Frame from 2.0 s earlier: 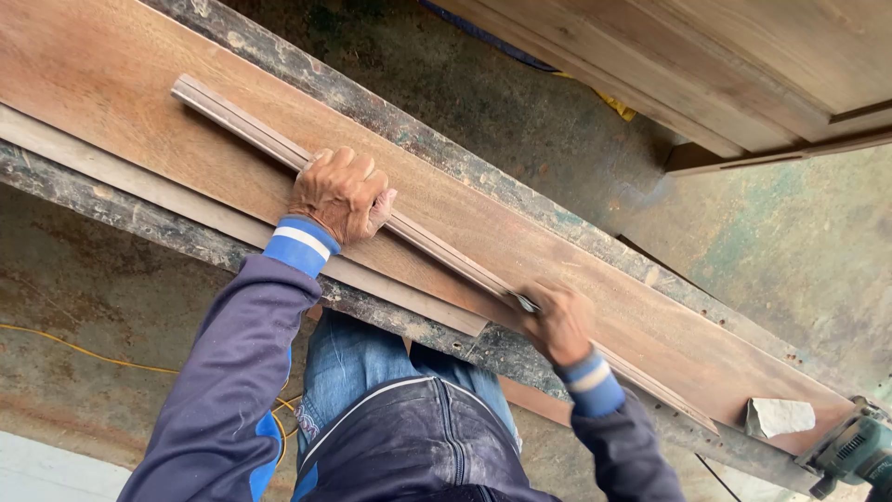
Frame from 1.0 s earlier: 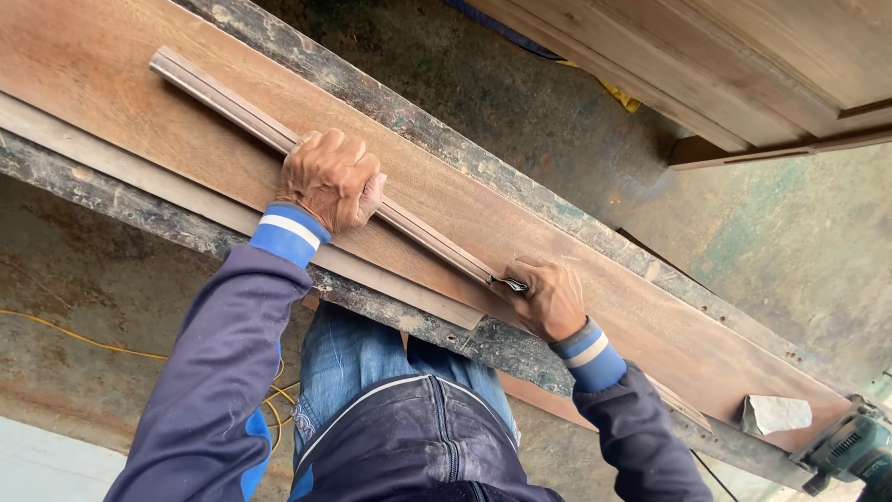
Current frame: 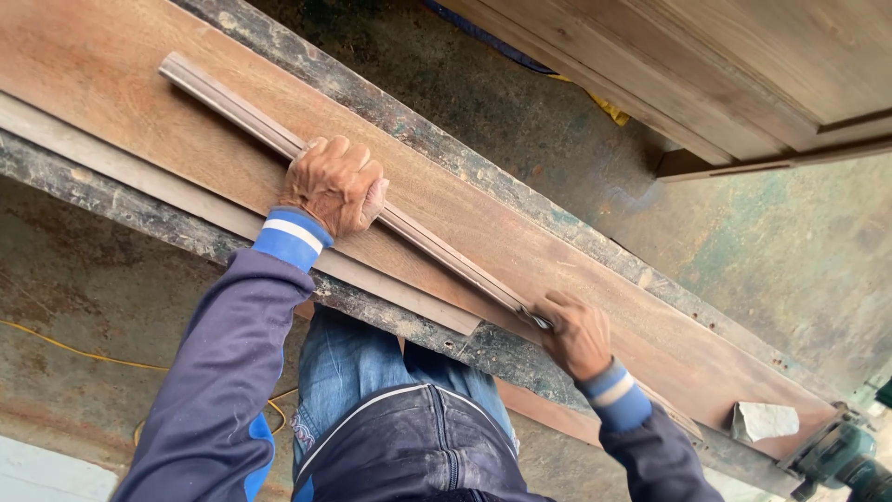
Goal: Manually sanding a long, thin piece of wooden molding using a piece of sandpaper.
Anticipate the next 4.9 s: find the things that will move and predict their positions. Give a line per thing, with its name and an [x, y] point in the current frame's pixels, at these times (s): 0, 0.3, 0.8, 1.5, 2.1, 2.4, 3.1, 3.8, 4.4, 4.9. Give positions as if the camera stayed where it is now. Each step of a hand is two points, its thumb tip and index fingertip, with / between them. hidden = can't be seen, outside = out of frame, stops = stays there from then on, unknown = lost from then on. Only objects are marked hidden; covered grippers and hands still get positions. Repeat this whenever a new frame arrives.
long thin wooden molding strip: [432, 247] [435, 248] [436, 251] [432, 247] [503, 265] [504, 276] [484, 289] [478, 307] [471, 306] [446, 289]
small folded gray sandpaper: [541, 319] [487, 283] [480, 271] [620, 361] [497, 290] [657, 329] [664, 348] [746, 430] [722, 418] [596, 328]
left hand: [380, 180]/[363, 181] [380, 180]/[363, 182] [378, 185]/[363, 183] [383, 183]/[365, 184] [401, 216]/[370, 216] [408, 262]/[362, 236] [399, 277]/[365, 252] [371, 264]/[395, 244] [370, 301]/[345, 313] [366, 274]/[343, 275]
right hand: [531, 322]/[527, 311] [499, 288]/[484, 276] [463, 272]/[472, 266] [604, 355]/[609, 356] [489, 288]/[504, 266] [610, 314]/[623, 291] [632, 336]/[645, 316] [761, 437]/[762, 423] [750, 429]/[737, 413] [539, 331]/[544, 306]

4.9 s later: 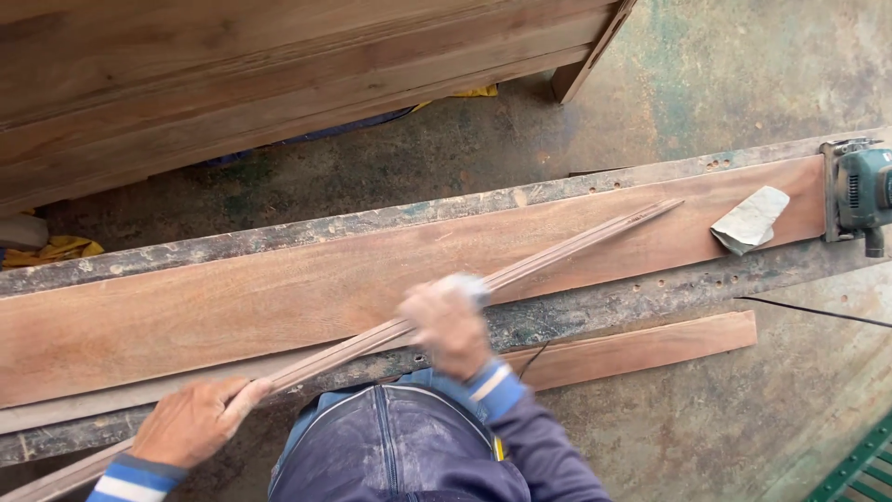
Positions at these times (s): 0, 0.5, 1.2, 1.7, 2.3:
long thin wooden molding strip: [351, 347] [351, 344] [396, 336] [376, 340] [335, 357]
small folded gray sandpaper: [460, 293] [531, 258] [567, 267] [566, 244] [411, 310]
left hand: [259, 389]/[259, 398] [257, 406]/[221, 408] [250, 427]/[211, 430] [278, 412]/[226, 412] [261, 412]/[198, 421]
right hand: [412, 331]/[406, 309] [501, 279]/[485, 266] [557, 271]/[546, 250] [549, 279]/[534, 281] [365, 342]/[336, 327]

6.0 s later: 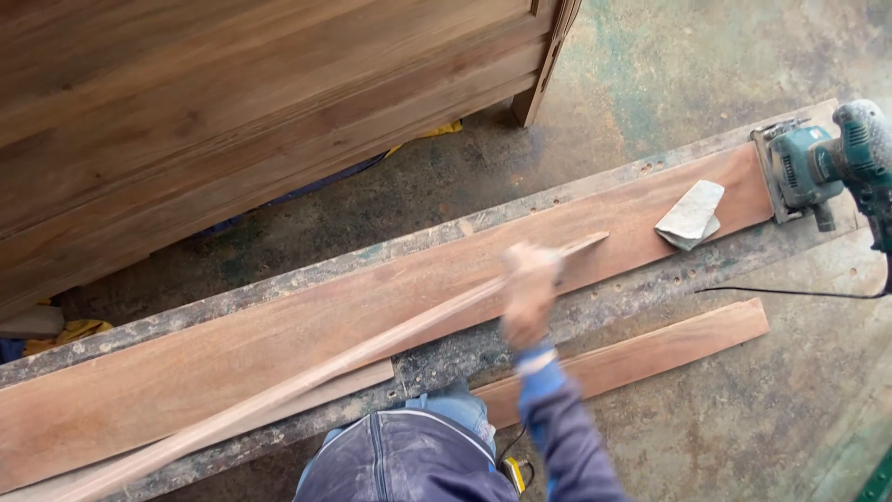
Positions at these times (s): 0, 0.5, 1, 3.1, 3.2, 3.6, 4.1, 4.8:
long thin wooden molding strip: hidden hidden [268, 402] hidden hidden [217, 427] [213, 431] [278, 405]
small folded gray sandpaper: [538, 262] [522, 274] [457, 298] [421, 310] [428, 307] [286, 375] [321, 373] [553, 267]
right hand: [518, 281]/[503, 263] [525, 282]/[512, 259] [439, 330]/[427, 320] [417, 345]/[399, 329] [409, 354]/[396, 335] [276, 429]/[251, 395] [306, 418]/[292, 379] [532, 287]/[525, 259]

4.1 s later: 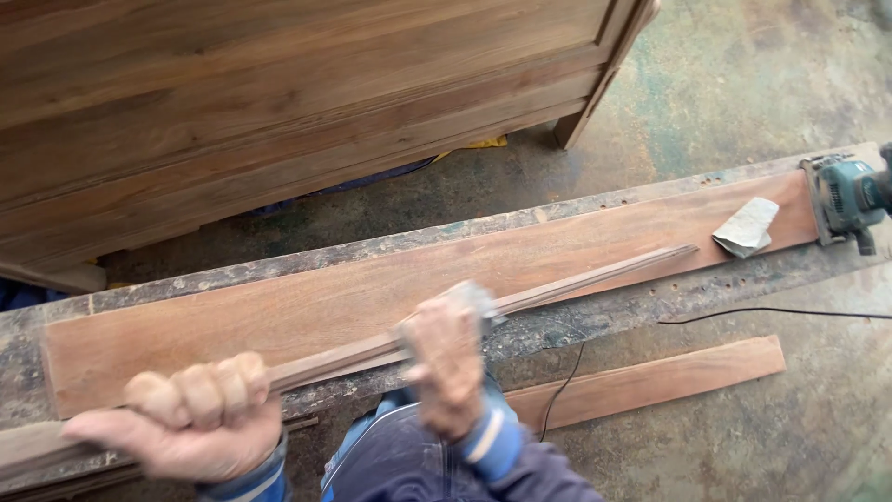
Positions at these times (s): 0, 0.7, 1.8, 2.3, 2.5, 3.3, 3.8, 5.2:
long thin wooden molding strip: [348, 356] [397, 344] [381, 322] [415, 315] [445, 283] [294, 320] [275, 377] [381, 365]
small folded gray sandpaper: [460, 310] [644, 253] [684, 255] [673, 329] [691, 335] [643, 279] [519, 277] [501, 292]
left hand: [71, 438]/[173, 426] [81, 454]/[193, 445] [161, 377]/[195, 377] [492, 313]/[492, 287] [501, 268]/[501, 259] [264, 321]/[270, 315] [301, 358]/[304, 346] [338, 387]/[341, 375]
right hand: [446, 347]/[431, 314] [623, 269]/[616, 245] [680, 259]/[679, 247] [687, 333]/[682, 324] [716, 338]/[704, 327] [671, 284]/[658, 266] [505, 291]/[507, 260] [513, 311]/[495, 304]

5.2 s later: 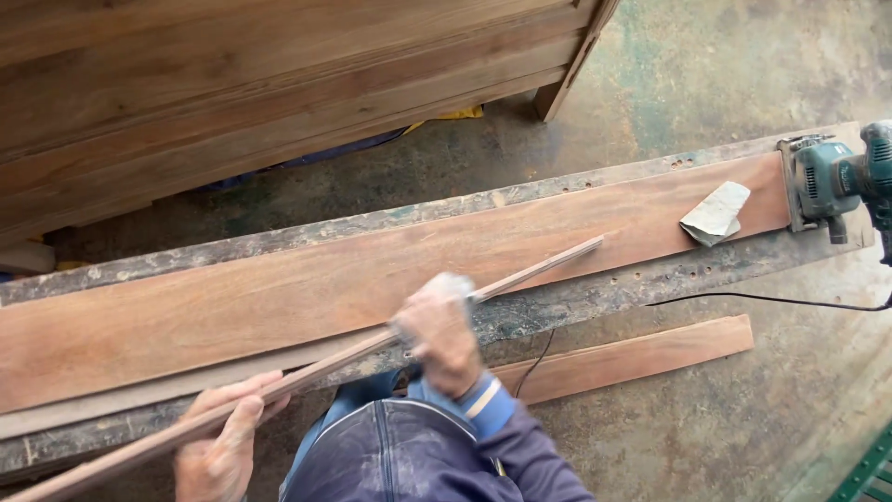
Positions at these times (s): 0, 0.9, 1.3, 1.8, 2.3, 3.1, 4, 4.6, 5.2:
long thin wooden molding strip: [307, 375] [329, 345] [338, 348] [328, 360] [324, 359] [294, 362] [358, 345] [316, 354] [329, 357]
small folded gray sandpaper: [442, 297] [499, 274] [490, 283] [528, 273] [558, 273] [507, 279] [570, 256] [555, 275] [568, 265]
left hand: [253, 402]/[257, 388] [252, 369]/[246, 356] [253, 379]/[255, 369] [274, 378]/[278, 366] [276, 380]/[279, 368] [284, 365]/[287, 356] [255, 381]/[259, 376] [265, 361]/[272, 379] [260, 370]/[261, 380]
right hand: [453, 319]/[434, 310] [491, 300]/[482, 278] [509, 300]/[495, 280] [507, 306]/[494, 290] [534, 285]/[529, 265] [479, 311]/[473, 289] [549, 286]/[540, 273] [528, 293]/[524, 274] [552, 277]/[549, 257]

